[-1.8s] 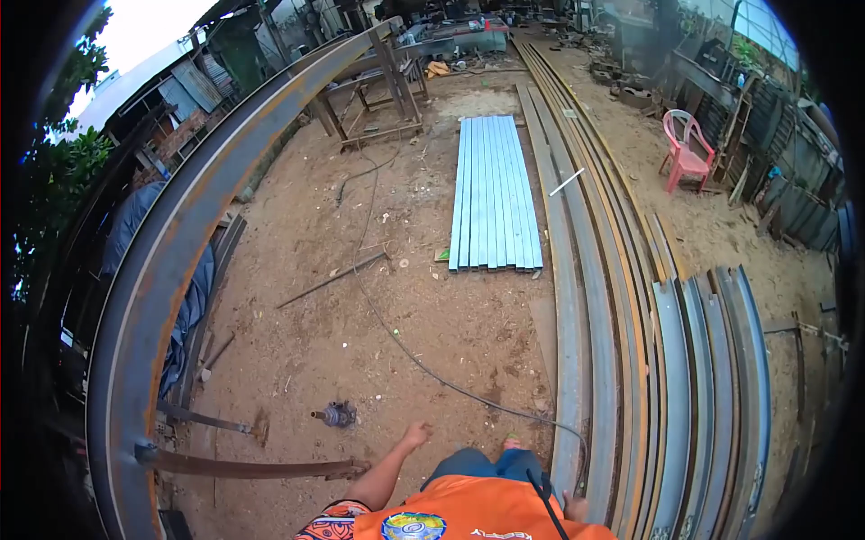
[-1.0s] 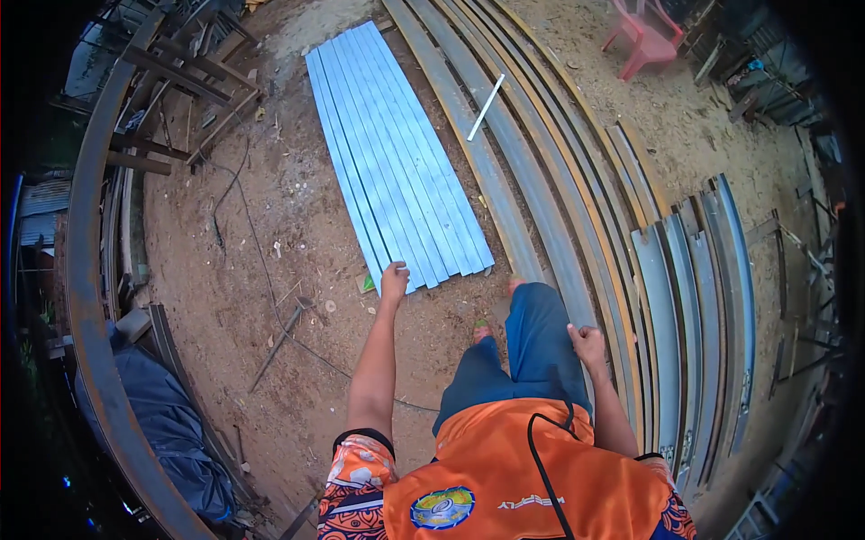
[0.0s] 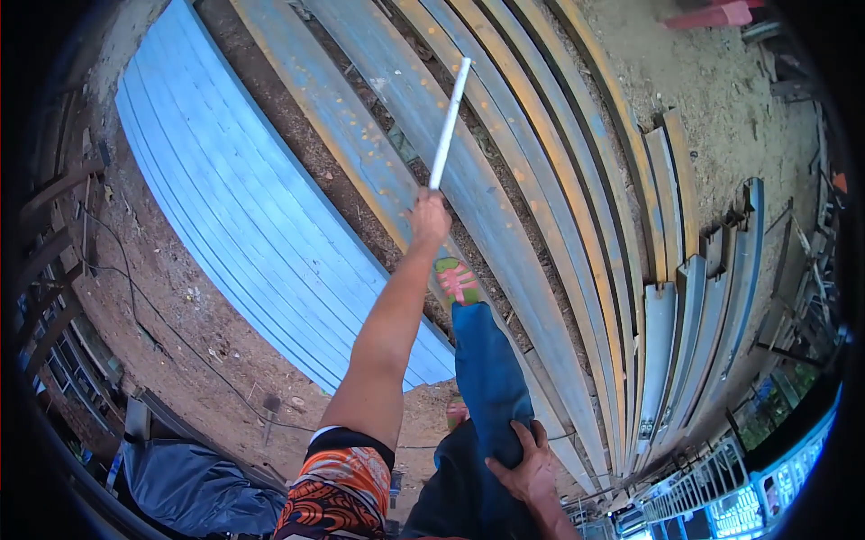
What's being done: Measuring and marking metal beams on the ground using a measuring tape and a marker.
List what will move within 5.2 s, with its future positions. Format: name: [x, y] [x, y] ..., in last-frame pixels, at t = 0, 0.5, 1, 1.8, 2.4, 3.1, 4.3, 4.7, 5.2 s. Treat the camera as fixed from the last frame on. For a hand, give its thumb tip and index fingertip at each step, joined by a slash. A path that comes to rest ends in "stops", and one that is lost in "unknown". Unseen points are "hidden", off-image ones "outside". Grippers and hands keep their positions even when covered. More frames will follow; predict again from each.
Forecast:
white measuring tape strip: [450, 124] outside outside outside outside outside [572, 528] outside [542, 539]
left hand: [430, 209]/[429, 199] [399, 520]/[407, 508] outside outside outside [581, 536]/[581, 534] [576, 528]/[578, 527] [551, 535]/[551, 534] [558, 531]/[557, 530]
right hand: [487, 464]/[515, 423] [460, 486]/[483, 464] outside outside outside outside [545, 524]/[545, 522] [544, 538]/[545, 537] [537, 539]/[537, 536]

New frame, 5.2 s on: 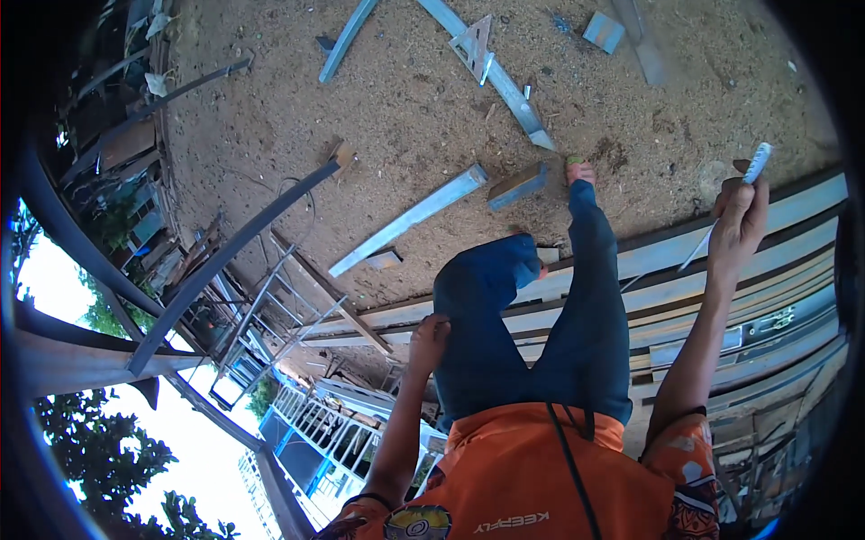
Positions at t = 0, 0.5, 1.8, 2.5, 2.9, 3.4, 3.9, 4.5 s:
white measuring tape strip: [716, 227] [543, 360] hidden [497, 229] [477, 222] [472, 231] [471, 233] [484, 250]
white marker with blue end: [487, 67] [487, 67] [495, 74] [512, 170] [497, 215] [496, 227] [492, 236] [510, 256]
left hand: [450, 322]/[448, 314] [358, 289]/[366, 277] [496, 62]/[501, 53] [509, 166]/[515, 155] [488, 207]/[491, 200] [483, 215]/[488, 213] [480, 223]/[486, 219] [488, 184]/[487, 174]
right hand: [741, 181]/[734, 169] [509, 308]/[530, 320] unknown

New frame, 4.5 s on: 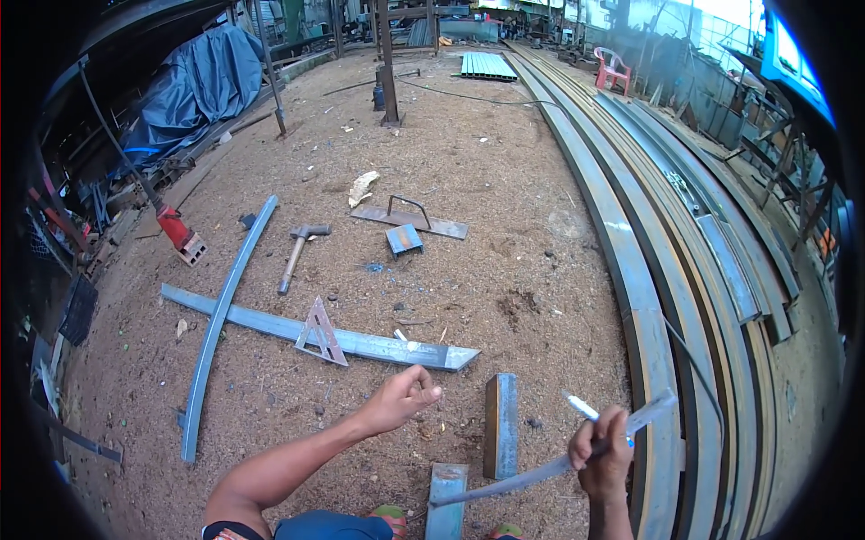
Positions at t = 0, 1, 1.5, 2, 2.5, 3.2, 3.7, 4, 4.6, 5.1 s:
white measuring tape strip: [561, 464] [443, 446] [414, 450] [398, 460] [405, 425] [420, 410] [418, 406] [398, 413] [375, 411] [363, 412]
white marker with blue end: [595, 416] [570, 397] [548, 402] [532, 406] [533, 413] [526, 401] [525, 391] [547, 400] [536, 415] [527, 418]
left hand: [451, 397]/[437, 397] [468, 445]/[469, 439] [484, 457]/[471, 448] [482, 462]/[475, 449] [468, 434]/[458, 418] [476, 434]/[479, 416] [478, 432]/[474, 420] [470, 434]/[462, 423] [461, 425]/[447, 416] [452, 419]/[441, 410]
right hand: [627, 409]/[599, 435] [582, 399]/[571, 404] [555, 411]/[541, 424] [532, 421]/[525, 434] [523, 428]/[529, 424] [509, 430]/[519, 423] [506, 433]/[515, 425] [517, 441]/[523, 436] [494, 441]/[518, 419] [493, 440]/[516, 428]

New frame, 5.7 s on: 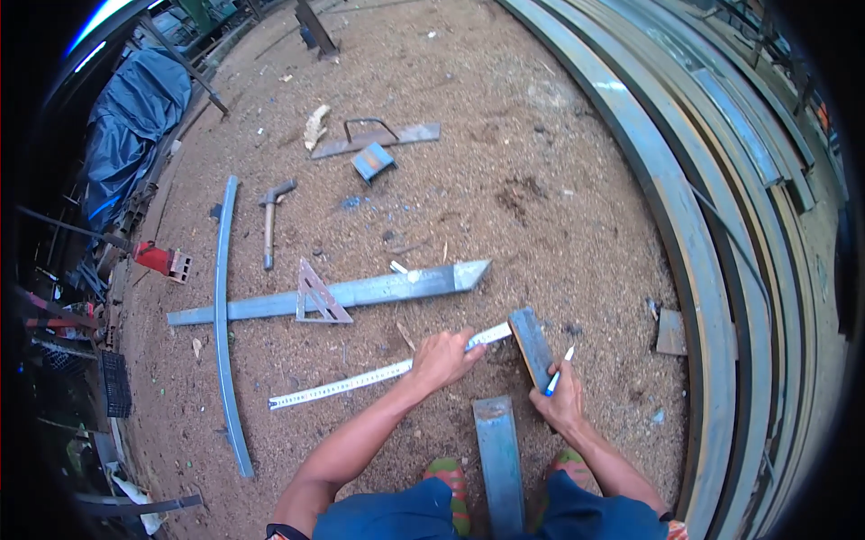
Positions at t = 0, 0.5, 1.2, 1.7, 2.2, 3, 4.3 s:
white measuring tape strip: [395, 370] [428, 359] [432, 346] [436, 344] stops
left hand: [482, 347]/[470, 339] [504, 338]/[494, 331] [507, 331]/[497, 324] [514, 331]/[499, 326] stops

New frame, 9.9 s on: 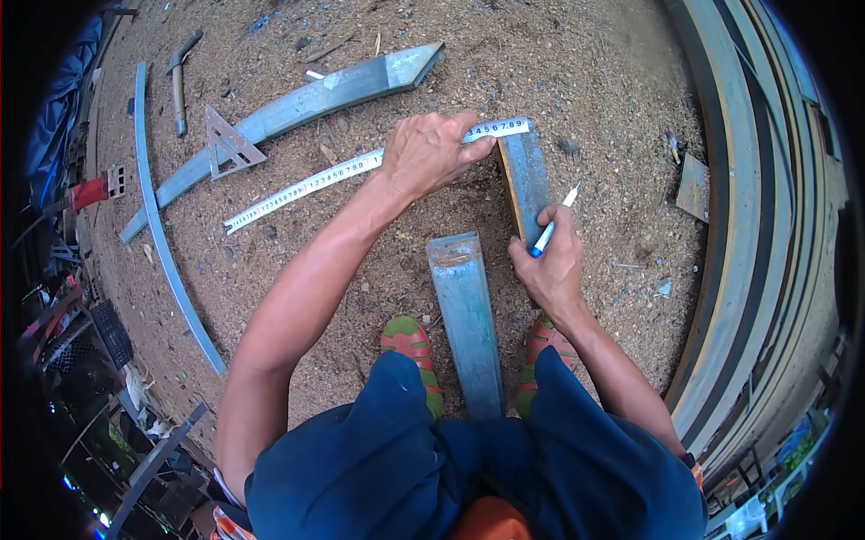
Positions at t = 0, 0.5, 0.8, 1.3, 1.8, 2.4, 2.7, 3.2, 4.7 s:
white measuring tape strip: [372, 159] [373, 161] [371, 160] [371, 161] [368, 163] [372, 153] [373, 154] [372, 159] [387, 212]
white marker with blue end: [554, 223] [554, 220] [552, 220] [605, 187] [597, 167] [575, 152] [570, 149] [565, 149] [567, 207]
left hand: [491, 143]/[460, 139] [489, 142]/[459, 140] [489, 143]/[459, 139] [491, 140]/[459, 140] [492, 138]/[464, 135] [492, 132]/[457, 135] [490, 136]/[457, 137] [491, 137]/[464, 133] [501, 187]/[474, 180]
right hand: [519, 242]/[544, 222] [518, 240]/[543, 221] [518, 240]/[542, 221] [552, 206]/[582, 180] [568, 143]/[558, 131] [558, 137]/[557, 128] [552, 136]/[552, 127] [549, 138]/[549, 129] [551, 195]/[555, 181]

